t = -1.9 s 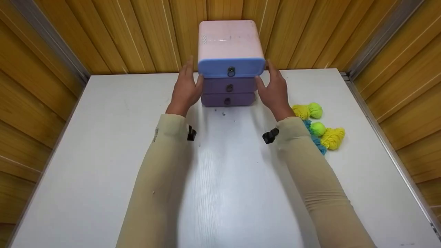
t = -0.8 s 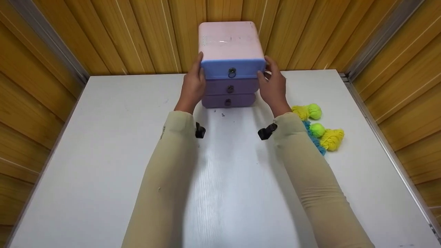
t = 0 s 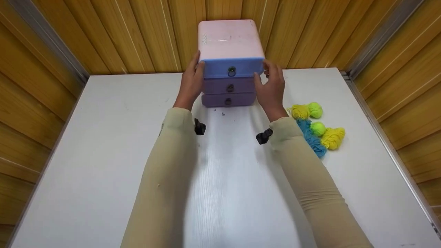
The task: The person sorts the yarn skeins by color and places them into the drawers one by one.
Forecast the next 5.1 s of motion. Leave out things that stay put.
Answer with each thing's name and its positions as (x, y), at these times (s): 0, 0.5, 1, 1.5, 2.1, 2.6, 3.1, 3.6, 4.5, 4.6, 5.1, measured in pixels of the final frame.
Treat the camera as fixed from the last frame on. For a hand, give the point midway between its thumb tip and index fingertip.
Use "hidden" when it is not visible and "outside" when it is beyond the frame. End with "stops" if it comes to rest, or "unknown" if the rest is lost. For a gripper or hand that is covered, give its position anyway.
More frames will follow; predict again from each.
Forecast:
blue plastic drawer with ring pull: (232, 68) (232, 68) (232, 68) (232, 67) (232, 69) (232, 71) (232, 74) (232, 77) (234, 83) stops
right hand: (262, 69) (247, 74) (239, 76) (237, 76) (235, 76) (235, 78) (236, 82) (237, 86) (240, 94) stops

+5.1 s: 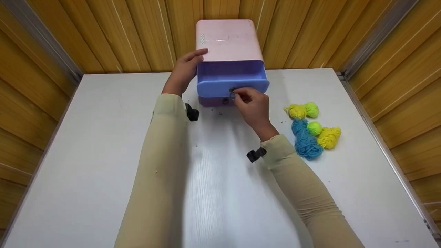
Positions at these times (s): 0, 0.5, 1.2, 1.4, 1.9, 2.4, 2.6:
right hand: (239, 95) (241, 97) (253, 102) (257, 103) (267, 103) (276, 101) (280, 101)

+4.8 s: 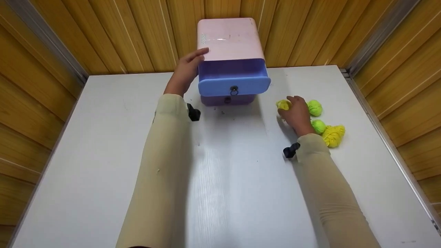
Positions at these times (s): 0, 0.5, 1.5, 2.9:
small yellow yarn skein: (284, 105) (281, 107) (278, 98) (283, 78)
right hand: (288, 106) (287, 109) (282, 99) (287, 78)

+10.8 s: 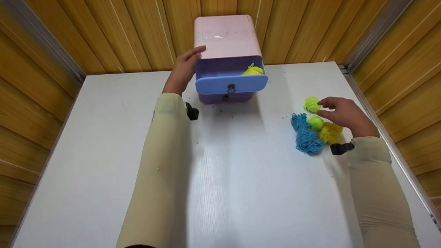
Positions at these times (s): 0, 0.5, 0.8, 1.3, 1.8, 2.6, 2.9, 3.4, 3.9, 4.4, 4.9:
larger yellow yarn skein: (331, 133) (331, 133) (331, 133) (328, 133) (329, 135) (333, 127) (333, 123) (328, 119) (324, 113) (319, 107) (314, 103)
right hand: (320, 111) (325, 122) (328, 128) (329, 133) (332, 134) (336, 126) (335, 122) (331, 117) (329, 111) (324, 107) (321, 102)

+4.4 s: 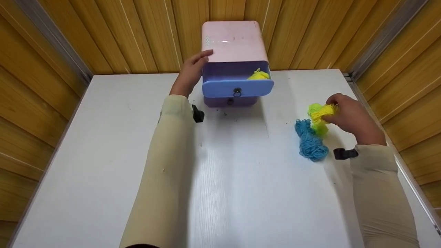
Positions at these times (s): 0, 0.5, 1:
larger yellow yarn skein: (325, 113) (320, 109) (317, 103)
right hand: (328, 113) (326, 108) (322, 103)

